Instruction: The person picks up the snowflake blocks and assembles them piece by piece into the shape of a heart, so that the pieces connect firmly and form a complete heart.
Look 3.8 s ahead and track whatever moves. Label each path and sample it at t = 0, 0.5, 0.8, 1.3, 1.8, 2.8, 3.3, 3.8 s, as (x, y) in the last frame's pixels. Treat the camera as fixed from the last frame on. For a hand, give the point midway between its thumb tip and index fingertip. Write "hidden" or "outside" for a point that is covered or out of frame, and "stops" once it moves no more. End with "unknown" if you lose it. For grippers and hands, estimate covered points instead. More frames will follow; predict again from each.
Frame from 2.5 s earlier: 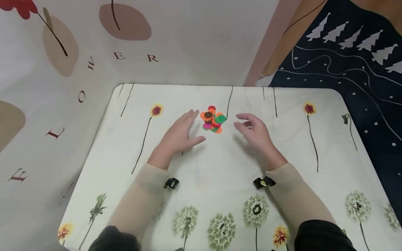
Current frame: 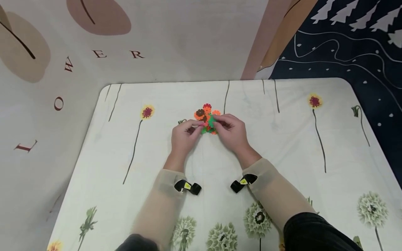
green snowflake block: (212, 121) (210, 124) (211, 126) (211, 129) (212, 130) (213, 127) stops

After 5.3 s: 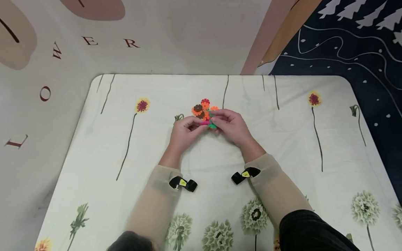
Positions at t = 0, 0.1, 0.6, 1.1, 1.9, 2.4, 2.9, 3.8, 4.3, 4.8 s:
magenta snowflake block: (205, 123) (202, 120) (195, 114) (190, 110) (194, 112) (197, 113) (198, 114) (195, 118) (190, 112) (189, 109)
green snowflake block: (212, 124) (210, 121) (204, 116) (199, 112) (203, 115) (205, 117) (205, 118) (203, 120) (197, 117) (196, 116)
light green snowflake block: hidden hidden (217, 125) (218, 118) (213, 115) (211, 117) (211, 118) (208, 121) (202, 120) (200, 119)
left hand: (200, 125) (198, 122) (191, 117) (187, 111) (190, 114) (193, 115) (193, 118) (198, 121) (191, 116) (188, 113)

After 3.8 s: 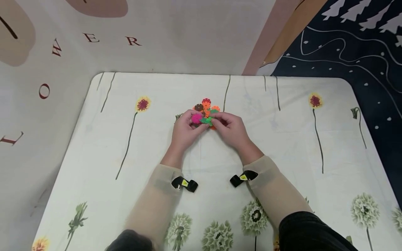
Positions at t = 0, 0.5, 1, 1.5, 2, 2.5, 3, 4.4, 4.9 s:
magenta snowflake block: (197, 119) (192, 112) (190, 110) (194, 107) (197, 107) (198, 108) (198, 108) (200, 109) (202, 112)
green snowflake block: (204, 121) (199, 117) (197, 117) (198, 115) (200, 116) (201, 116) (202, 116) (203, 118) (203, 120)
green snowflake block: (214, 112) (214, 112) (214, 112) (213, 115) (215, 116) (211, 122) (212, 119) (209, 121) (208, 123)
left hand: (199, 121) (192, 116) (190, 113) (192, 114) (193, 114) (193, 114) (193, 115) (195, 119) (196, 121)

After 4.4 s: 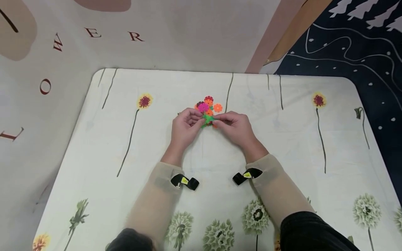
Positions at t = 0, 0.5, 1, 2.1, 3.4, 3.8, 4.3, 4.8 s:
orange snowflake block: hidden hidden hidden (215, 122) (216, 115) (217, 112) stops
right hand: (207, 120) (207, 122) (208, 123) (212, 111) (210, 116) (214, 111) stops

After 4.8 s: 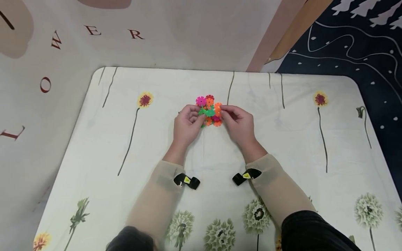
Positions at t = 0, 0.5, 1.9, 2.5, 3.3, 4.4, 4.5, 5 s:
magenta snowflake block: (201, 101) (200, 102) (202, 108) (203, 132) (201, 138) hidden hidden (200, 136)
green snowflake block: (202, 110) (202, 111) (206, 116) (209, 131) (206, 133) stops
light green snowflake block: (207, 113) (206, 113) (209, 118) (216, 133) (212, 132) stops
green snowflake block: (211, 112) (211, 113) (214, 116) (216, 128) (212, 127) stops
orange snowflake block: (217, 110) (217, 110) (219, 108) (215, 117) (213, 118) (211, 117) stops
left hand: (198, 113) (198, 113) (202, 117) (201, 116) (204, 118) (202, 116) stops

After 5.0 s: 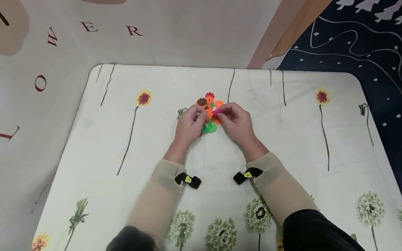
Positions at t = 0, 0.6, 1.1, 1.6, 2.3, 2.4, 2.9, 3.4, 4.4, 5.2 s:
right hand: (212, 112) (210, 116) (209, 118) (208, 119) (210, 114) (209, 115) (212, 112) (217, 106) stops

